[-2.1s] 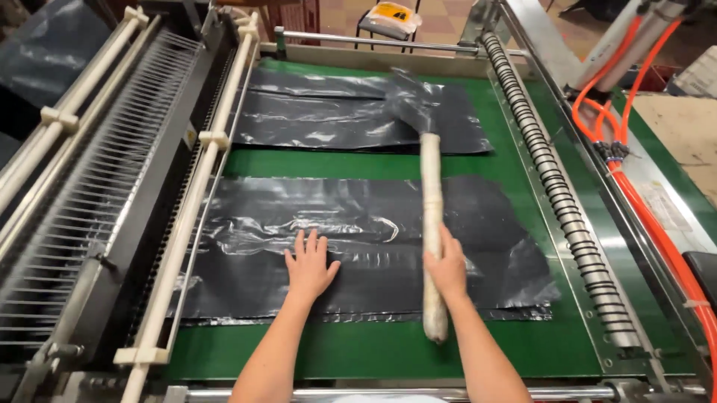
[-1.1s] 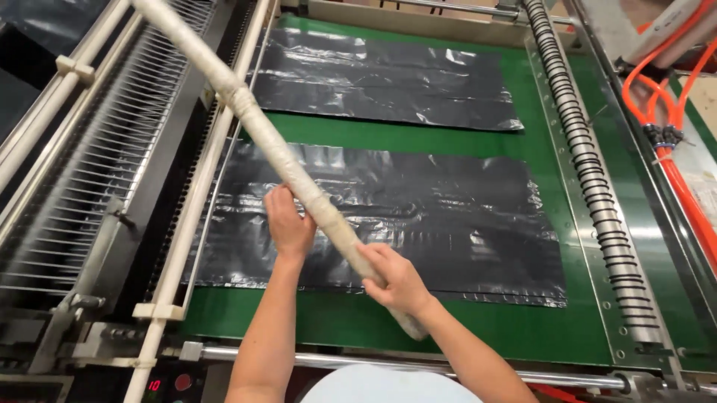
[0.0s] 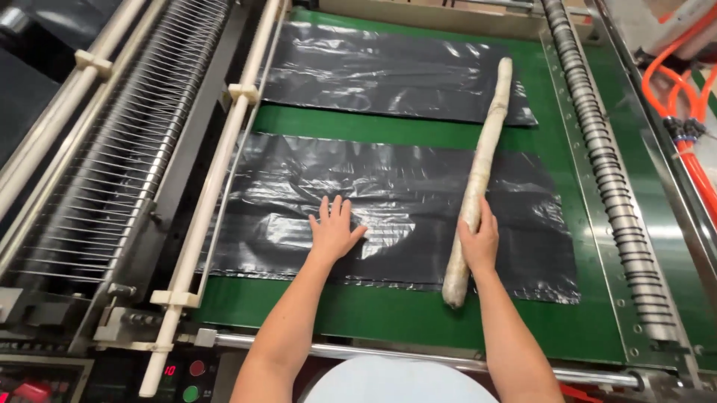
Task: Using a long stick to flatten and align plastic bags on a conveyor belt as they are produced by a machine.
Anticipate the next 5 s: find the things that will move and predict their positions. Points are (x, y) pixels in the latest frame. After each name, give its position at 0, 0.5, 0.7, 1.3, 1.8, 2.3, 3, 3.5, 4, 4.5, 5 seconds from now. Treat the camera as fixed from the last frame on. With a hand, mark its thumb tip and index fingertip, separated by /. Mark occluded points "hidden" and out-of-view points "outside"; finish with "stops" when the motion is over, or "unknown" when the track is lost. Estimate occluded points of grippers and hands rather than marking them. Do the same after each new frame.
long wrapped white stick: (482, 170) (339, 142) (298, 150) (456, 174) (479, 173) (308, 159) (485, 177) (451, 149) (312, 154) (442, 175) (483, 172)
left hand: (365, 227)/(347, 204) (349, 204)/(327, 172) (331, 198)/(303, 174) (361, 238)/(348, 209) (363, 254)/(360, 224) (329, 199)/(306, 176) (368, 235)/(354, 211) (353, 209)/(339, 189) (322, 203)/(309, 181) (354, 218)/(338, 200) (361, 235)/(346, 213)
right hand: (461, 224)/(481, 198) (390, 266)/(389, 234) (386, 276)/(376, 247) (449, 231)/(462, 203) (462, 226)/(480, 199) (378, 275)/(375, 239) (468, 232)/(483, 207) (435, 233)/(453, 201) (375, 281)/(369, 248) (438, 234)/(449, 206) (471, 225)/(490, 202)

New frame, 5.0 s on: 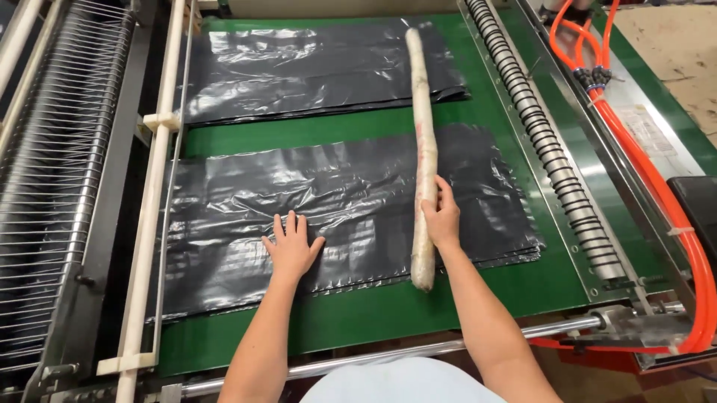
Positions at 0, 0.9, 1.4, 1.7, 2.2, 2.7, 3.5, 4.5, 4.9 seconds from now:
long wrapped white stick: (426, 150) (245, 166) (418, 151) (421, 153) (243, 166) (332, 164) (390, 140) (296, 184) (332, 150)
left hand: (322, 239)/(303, 220) (271, 215)/(247, 199) (314, 239)/(294, 218) (312, 234)/(292, 215) (270, 214)/(246, 196) (293, 222)/(273, 206) (299, 221)/(278, 202) (293, 224)/(283, 207) (307, 232)/(300, 215)
right hand: (425, 204)/(438, 178) (339, 271)/(329, 243) (419, 212)/(427, 184) (418, 211)/(428, 183) (342, 277)/(332, 244) (368, 240)/(366, 210) (396, 219)/(405, 189) (359, 261)/(348, 231) (375, 240)/(374, 207)

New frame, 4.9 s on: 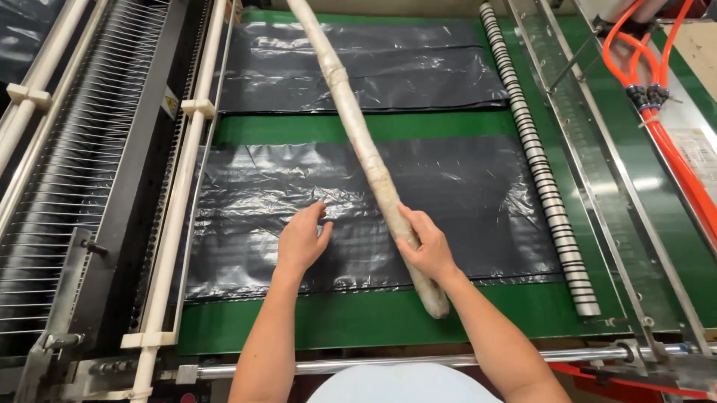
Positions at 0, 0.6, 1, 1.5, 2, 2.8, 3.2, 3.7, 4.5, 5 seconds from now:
long wrapped white stick: (363, 146) (361, 154) (350, 157) (296, 174) (427, 161) (455, 159) (412, 134) (271, 152) (446, 155) (435, 137)
stack of black plastic bags: hidden hidden hidden (235, 217) (369, 212) (361, 213) (360, 214) (363, 215) (367, 217) (366, 220)
left hand: (330, 225)/(325, 208) (327, 224)/(322, 208) (326, 219)/(319, 205) (319, 214)/(300, 192) (344, 236)/(330, 215) (352, 250)/(343, 236) (350, 234)/(339, 213) (313, 219)/(287, 187) (350, 242)/(333, 217) (368, 270)/(373, 260)
right hand: (398, 240)/(400, 207) (396, 242)/(398, 209) (391, 247)/(390, 214) (372, 272)/(363, 241) (427, 222)/(437, 193) (446, 217)/(459, 188) (418, 225)/(430, 191) (369, 276)/(362, 244) (437, 215)/(450, 188) (433, 215)/(445, 185)

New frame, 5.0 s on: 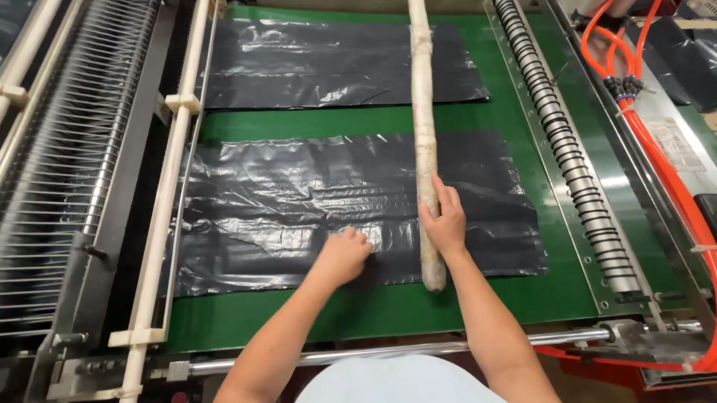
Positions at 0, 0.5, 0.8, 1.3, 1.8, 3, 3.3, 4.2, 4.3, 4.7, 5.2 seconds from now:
long wrapped white stick: (423, 129) (331, 144) (328, 143) (442, 153) (341, 147) (430, 148) (302, 147) (397, 155) (429, 152) (449, 154) (279, 140)
left hand: (359, 262)/(364, 252) (326, 202)/(320, 202) (310, 211)/(292, 195) (331, 241)/(317, 214) (294, 199)/(273, 180) (326, 227)/(313, 205) (281, 196)/(262, 178) (311, 216)/(294, 200) (316, 222)/(300, 204) (317, 225)/(302, 208) (274, 196)/(255, 180)
right hand: (422, 205)/(434, 175) (371, 250)/(373, 216) (374, 238)/(371, 210) (432, 212)/(444, 189) (374, 244)/(376, 208) (424, 208)/(435, 180) (360, 258)/(357, 221) (406, 220)/(409, 191) (429, 212)/(436, 185) (438, 211)/(447, 186) (357, 264)/(351, 230)

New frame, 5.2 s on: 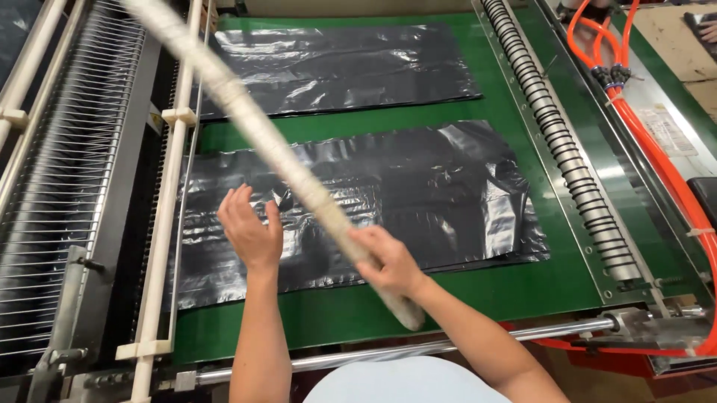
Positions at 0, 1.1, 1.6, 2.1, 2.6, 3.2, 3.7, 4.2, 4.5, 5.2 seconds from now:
long wrapped white stick: (272, 148) (481, 131) (461, 136) (274, 144) (447, 156) (469, 156) (272, 142) (449, 158) (460, 155) (236, 179)
left hand: (271, 203)/(251, 189) (384, 250)/(389, 235) (432, 226)/(437, 218) (387, 345)/(373, 344) (330, 271)/(313, 230) (331, 260)/(311, 227) (267, 203)/(245, 193) (319, 238)/(303, 213) (320, 240)/(302, 216) (258, 219)/(232, 195)
right hand: (357, 265)/(348, 232) (470, 193)/(483, 162) (457, 198)/(470, 167) (362, 249)/(343, 218) (454, 215)/(455, 190) (468, 207)/(475, 180) (362, 265)/(352, 236) (449, 213)/(455, 186) (453, 210)/(460, 184) (359, 285)/(343, 259)

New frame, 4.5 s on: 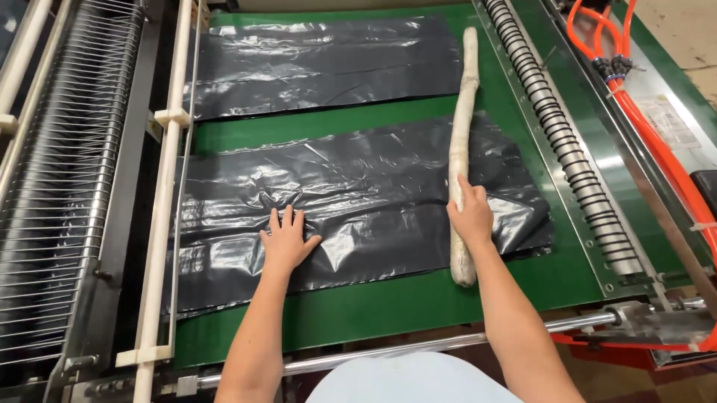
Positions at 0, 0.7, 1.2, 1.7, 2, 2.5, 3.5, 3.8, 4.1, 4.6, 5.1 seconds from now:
long wrapped white stick: (459, 148) (231, 178) (388, 153) (454, 154) (416, 127) (241, 166) (453, 146) (353, 138) (245, 180) (318, 156) (374, 141)
left hand: (318, 237)/(300, 213) (255, 218)/(227, 194) (313, 219)/(293, 200) (323, 236)/(305, 214) (306, 213)/(286, 194) (271, 216)/(244, 191) (313, 227)/(295, 205) (280, 206)/(259, 191) (258, 206)/(242, 193) (279, 207)/(269, 195) (278, 210)/(275, 202)
right hand: (452, 204)/(460, 177) (359, 282)/(342, 256) (410, 222)/(410, 192) (444, 204)/(456, 176) (419, 214)/(426, 183) (357, 277)/(342, 254) (447, 203)/(456, 173) (390, 236)/(388, 205) (362, 276)/(345, 252) (381, 248)/(373, 219) (405, 224)/(405, 194)

